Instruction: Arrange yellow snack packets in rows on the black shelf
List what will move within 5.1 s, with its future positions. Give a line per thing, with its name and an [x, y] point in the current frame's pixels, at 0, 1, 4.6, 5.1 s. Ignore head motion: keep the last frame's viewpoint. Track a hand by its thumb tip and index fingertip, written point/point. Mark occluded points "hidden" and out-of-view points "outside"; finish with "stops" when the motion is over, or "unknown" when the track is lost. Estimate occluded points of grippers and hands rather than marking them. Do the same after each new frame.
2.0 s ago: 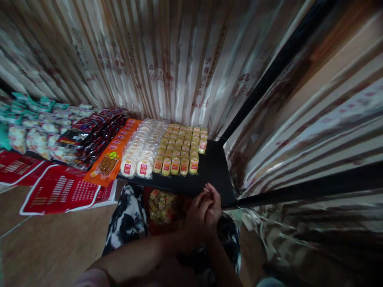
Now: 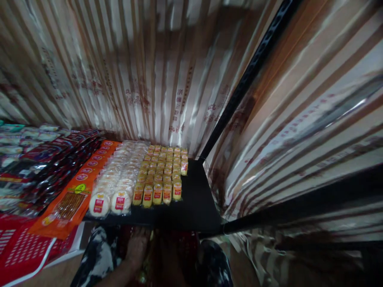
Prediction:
yellow snack packet with red label: hidden [177, 240] [183, 171] [183, 171]
right hand: [182, 240]/[179, 234] [180, 259]/[178, 239] [161, 255]/[158, 247] [161, 249]/[158, 249]

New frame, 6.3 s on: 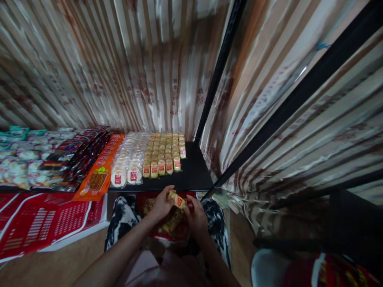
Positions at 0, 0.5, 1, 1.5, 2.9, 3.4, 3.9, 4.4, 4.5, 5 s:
yellow snack packet with red label: [177, 200] [187, 190] [191, 162] [185, 157] stops
left hand: [172, 200]/[175, 188] [181, 190]/[183, 177] [194, 170]/[195, 165] [192, 165]/[190, 160] [191, 167]/[187, 160] [191, 172]/[187, 163] [188, 189]/[189, 181] [160, 213]/[163, 212] [159, 214]/[161, 213] [157, 217]/[160, 214]
right hand: [186, 205]/[187, 197] [188, 195]/[187, 186] [193, 165]/[193, 160] [189, 157]/[189, 155] [187, 161]/[187, 154] [185, 160]/[186, 152] [191, 177]/[189, 171] [169, 210]/[164, 206] [169, 212]/[164, 208] [167, 215]/[164, 208]

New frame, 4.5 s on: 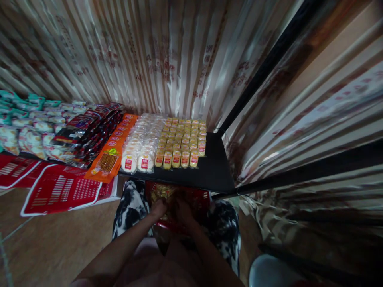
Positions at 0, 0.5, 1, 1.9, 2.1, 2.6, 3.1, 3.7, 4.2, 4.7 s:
yellow snack packet with red label: hidden hidden hidden [201, 191] [208, 183] [208, 163] [205, 154] stops
left hand: [167, 205]/[168, 204] [164, 206]/[167, 203] [170, 203]/[171, 201] [193, 191]/[196, 179] [201, 191]/[208, 184] [210, 180]/[212, 169] [208, 172]/[209, 162] [206, 172]/[206, 162] [206, 172]/[206, 161] [210, 181]/[211, 169]
right hand: [177, 205]/[172, 199] [175, 206]/[172, 198] [177, 205]/[172, 195] [201, 196]/[198, 189] [208, 188]/[207, 182] [210, 168]/[209, 163] [206, 159]/[207, 153] [206, 160]/[206, 153] [206, 160]/[208, 152] [210, 166]/[211, 160]

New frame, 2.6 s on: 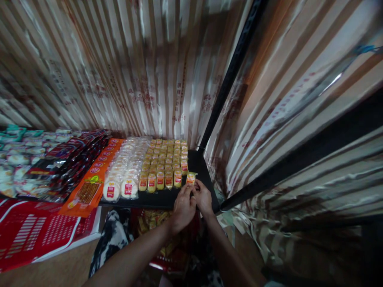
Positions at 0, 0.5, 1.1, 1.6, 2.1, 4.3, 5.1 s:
yellow snack packet with red label: [190, 181] [187, 172] stops
yellow snack packet with red label: hidden hidden hidden hidden hidden [157, 229] [161, 242]
left hand: [192, 199]/[194, 187] [190, 190]/[190, 179] [189, 191]/[188, 180] [188, 191]/[189, 179] [192, 200]/[192, 187] [153, 234]/[157, 221] [158, 236]/[164, 234]
right hand: [192, 186]/[192, 181] [188, 177]/[190, 171] [189, 178]/[188, 171] [188, 178]/[190, 170] [192, 184]/[192, 177] [168, 230]/[163, 214] [168, 232]/[167, 233]

